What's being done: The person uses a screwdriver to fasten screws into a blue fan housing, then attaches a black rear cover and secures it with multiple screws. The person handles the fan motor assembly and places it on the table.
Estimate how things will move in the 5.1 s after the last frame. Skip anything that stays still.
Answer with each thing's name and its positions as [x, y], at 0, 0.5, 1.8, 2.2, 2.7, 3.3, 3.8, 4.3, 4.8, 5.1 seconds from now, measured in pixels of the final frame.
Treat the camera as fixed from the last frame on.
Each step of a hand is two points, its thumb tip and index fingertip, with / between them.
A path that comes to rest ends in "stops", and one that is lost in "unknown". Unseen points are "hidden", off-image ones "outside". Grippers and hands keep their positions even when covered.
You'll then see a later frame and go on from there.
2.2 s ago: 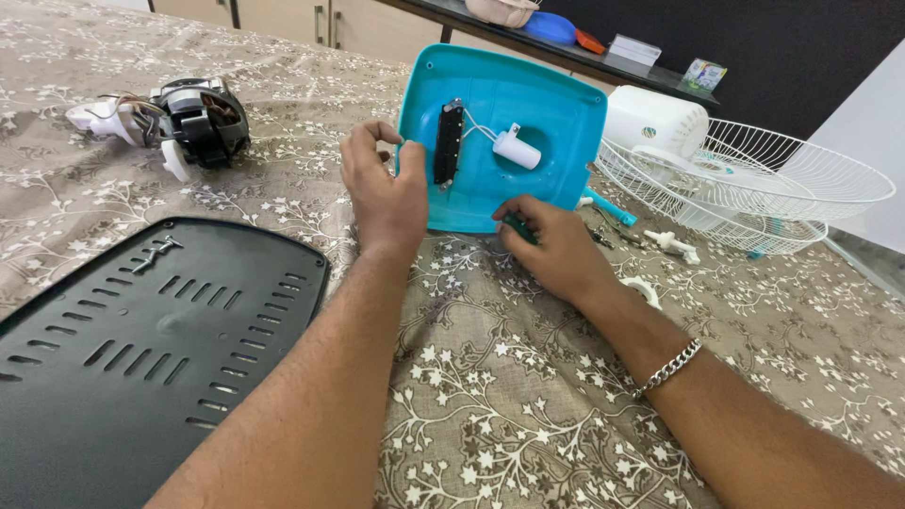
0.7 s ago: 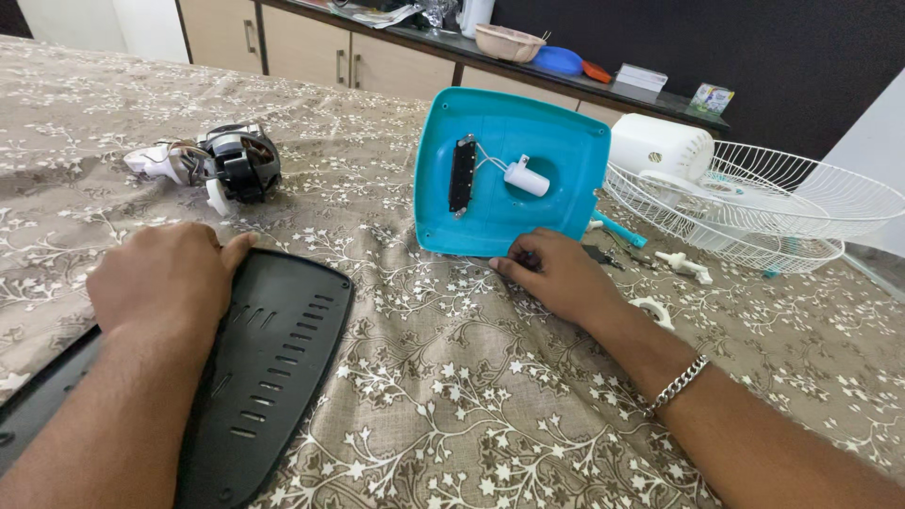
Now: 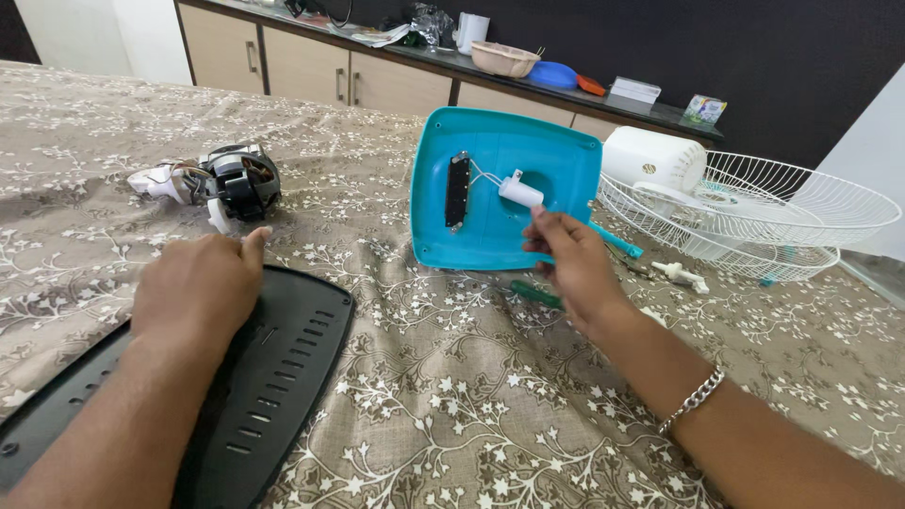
bunch of small metal screws: hidden hidden [539, 269] [540, 270] [533, 270] [518, 273] [524, 271] [531, 269] hidden hidden
small metal screw: hidden [225, 316] hidden [215, 323] [252, 290] hidden hidden hidden hidden hidden
small metal screw: hidden [258, 283] [258, 283] [258, 283] [258, 283] [258, 283] [276, 272] [290, 263] hidden hidden
left hand: [266, 231]/[241, 277] [537, 208]/[503, 236] [236, 311]/[225, 281] [219, 320]/[223, 275] [274, 282]/[264, 236] [540, 243]/[530, 210] [286, 287]/[259, 269] [295, 267]/[288, 259] [560, 239]/[560, 220] [577, 215]/[555, 206]
right hand: [540, 208]/[527, 231] [541, 239]/[491, 254] [543, 234]/[520, 229] [541, 232]/[520, 230] [538, 230]/[514, 230] [513, 242]/[503, 246] [528, 239]/[542, 257] [534, 232]/[525, 248] [548, 234]/[530, 233] [597, 216]/[615, 240]

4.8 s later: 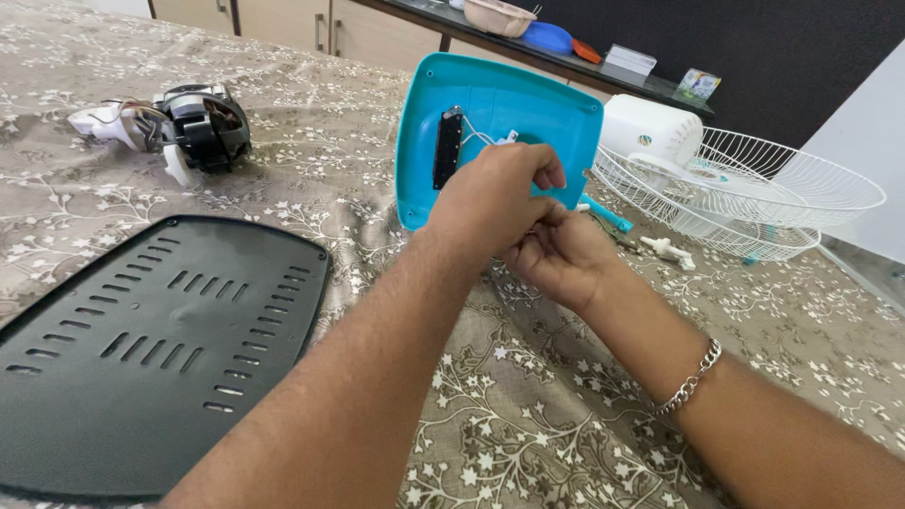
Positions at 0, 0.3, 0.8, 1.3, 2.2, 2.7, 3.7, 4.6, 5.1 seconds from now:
black slotted cover plate: [158, 336] [158, 336] [158, 336] [158, 336] [229, 346] [232, 326] [335, 125] [518, 168] [600, 79]
green-handled screwdriver: hidden [568, 282] [568, 282] [568, 282] [530, 258] [640, 247] [664, 290] stops
left hand: [553, 204]/[554, 183] [573, 178]/[551, 168] [607, 242]/[607, 226] [593, 253]/[589, 238] [342, 224]/[296, 217] [352, 154]/[287, 191] outside [433, 136]/[414, 114] [515, 174]/[476, 135]
right hand: [538, 201]/[520, 198] [590, 184]/[607, 210] [615, 244]/[611, 251] [605, 254]/[611, 252] [520, 270]/[529, 250] [626, 230]/[609, 223] [517, 222]/[463, 258] [611, 158]/[626, 123] [611, 175]/[584, 172]

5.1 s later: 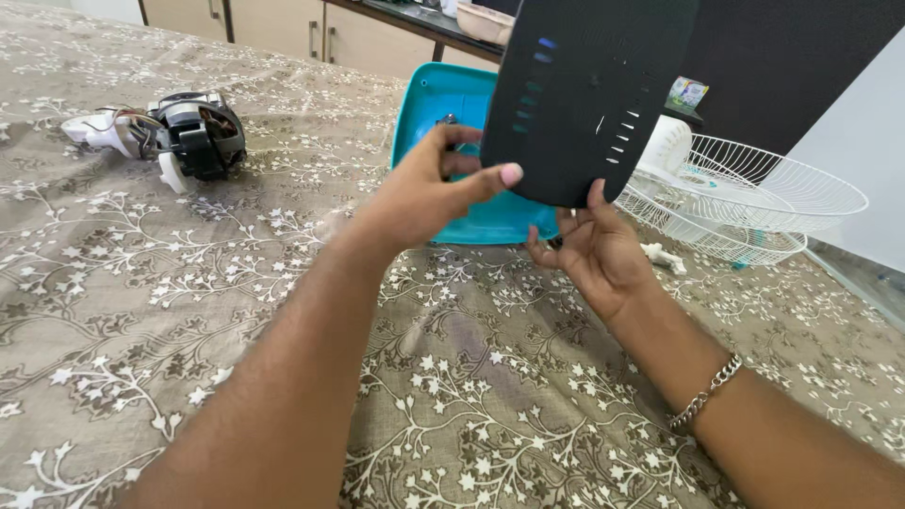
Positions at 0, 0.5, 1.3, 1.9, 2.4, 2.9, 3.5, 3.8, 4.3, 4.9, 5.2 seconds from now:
black slotted cover plate: [587, 85] [532, 131] [500, 149] [495, 154] stops
small silver screw: hidden hidden hidden hidden hidden hidden hidden hidden [602, 186] [590, 130] [589, 128]
left hand: [506, 177]/[468, 139] [445, 109]/[433, 73] [425, 116]/[408, 93] [402, 120]/[397, 123] [398, 116]/[389, 131] [456, 154]/[393, 129] [455, 177]/[396, 136] [458, 176]/[398, 135] [451, 174]/[395, 135] [442, 166]/[388, 135] [446, 163]/[396, 129]
right hand: [600, 178]/[574, 175] [605, 170]/[616, 150] [586, 191]/[587, 187] [585, 181]/[573, 177] [585, 163]/[562, 166] [576, 175]/[560, 180] [622, 253]/[617, 245] [612, 275]/[610, 272] [607, 194]/[601, 193] [599, 134]/[598, 132] [596, 128]/[594, 128]

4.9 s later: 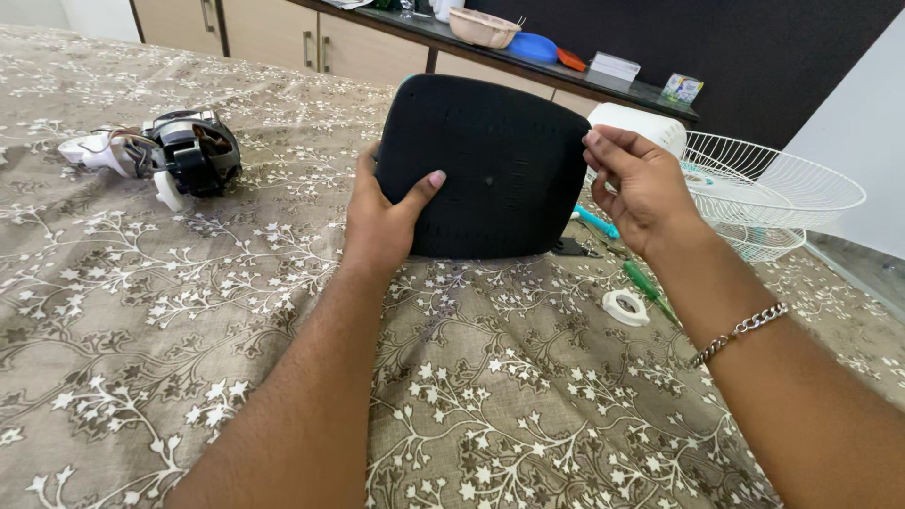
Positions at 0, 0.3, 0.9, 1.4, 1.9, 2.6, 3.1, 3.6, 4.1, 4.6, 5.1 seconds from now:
green-handled screwdriver: [649, 290] [649, 290] [649, 290] [653, 292] [633, 145] [621, 144] [633, 148] [656, 152] [657, 158] [660, 159] [637, 154]
small silver screw: [584, 137] [583, 134] [583, 129] [575, 119] [570, 119] [573, 125] [570, 122] [582, 134] [587, 138] [593, 144] [583, 134]
left hand: [438, 178]/[383, 149] [441, 175]/[391, 143] [439, 172]/[393, 141] [431, 170]/[384, 139] [429, 165]/[375, 135] [414, 165]/[384, 136] [375, 139]/[377, 135] [367, 143]/[388, 154] [369, 143]/[386, 163] [364, 139]/[387, 163] [359, 138]/[386, 163]
right hand: [594, 140]/[592, 138] [590, 134]/[588, 134] [590, 127]/[592, 143] [633, 275]/[644, 274] [650, 135]/[644, 136] [608, 136]/[623, 129] [622, 143]/[639, 134] [646, 145]/[663, 136] [644, 149]/[663, 139] [645, 151]/[667, 147] [632, 150]/[683, 122]

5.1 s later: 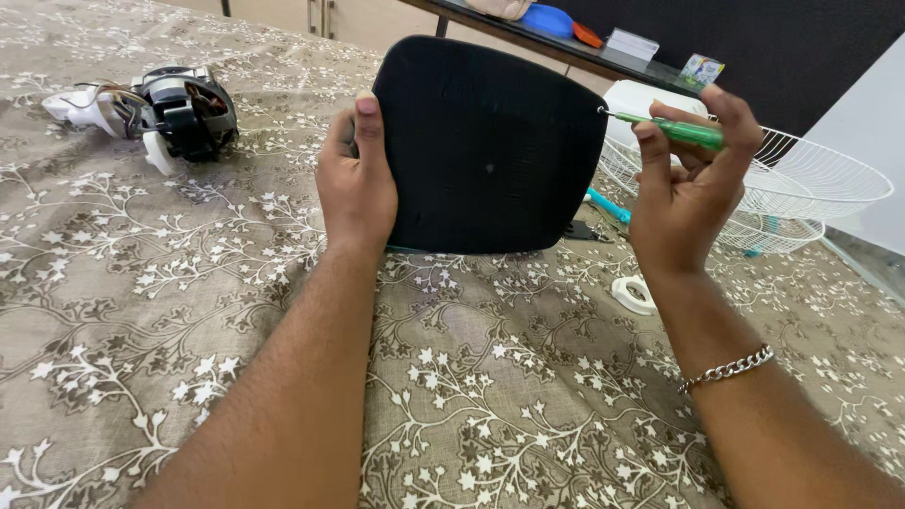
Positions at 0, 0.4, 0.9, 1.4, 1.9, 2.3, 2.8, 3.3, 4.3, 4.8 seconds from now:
blue fan base housing: hidden hidden hidden [391, 76] [416, 76] stops
black slotted cover plate: [488, 148] [487, 146] [488, 146] [492, 145] [506, 137] stops
green-handled screwdriver: [666, 127] [659, 119] [658, 121] [658, 121] [664, 108] [666, 116] [669, 124] [666, 116] [675, 135] [680, 110]
left hand: [364, 102]/[391, 133] [367, 101]/[388, 139] [369, 101]/[390, 140] [415, 120]/[396, 132] [431, 141]/[406, 120] [432, 135]/[416, 114] stops
right hand: [652, 129]/[709, 99] [655, 123]/[694, 93] [648, 125]/[677, 82] [650, 124]/[684, 72] [662, 106]/[671, 82] [659, 113]/[678, 80] [667, 119]/[703, 76] [677, 114]/[693, 87] [673, 115]/[710, 101] [685, 122]/[736, 88]

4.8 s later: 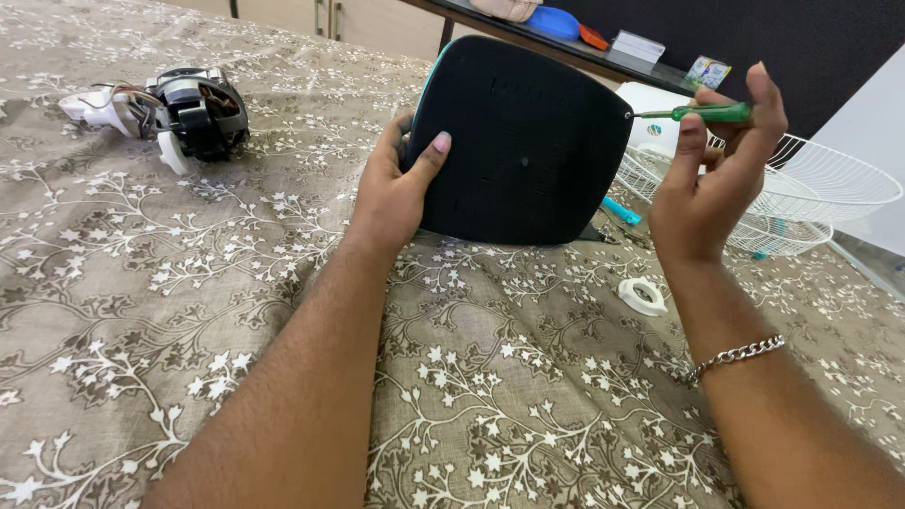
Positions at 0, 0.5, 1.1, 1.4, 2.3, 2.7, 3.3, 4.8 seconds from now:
black slotted cover plate: [519, 144] [519, 145] [519, 145] [516, 146] [515, 145] [513, 145] [494, 135] [474, 119]
green-handled screwdriver: [692, 113] [685, 119] [681, 123] [683, 116] [675, 121] [672, 125] [674, 187] [583, 200]
small silver screw: [628, 115] [626, 116] [626, 117] [623, 117] [620, 115] [620, 116] [602, 100] [584, 67]
left hand: [443, 133]/[430, 111] [444, 139]/[427, 118] [443, 139]/[424, 118] [441, 138]/[426, 114] [440, 136]/[425, 115] [441, 139]/[426, 114] [418, 125]/[401, 113] [430, 134]/[377, 125]
right hand: [696, 125]/[748, 91] [693, 125]/[728, 87] [688, 133]/[724, 86] [705, 131]/[739, 86] [686, 120]/[702, 88] [657, 120]/[682, 114] [642, 189]/[639, 209] [557, 204]/[550, 208]

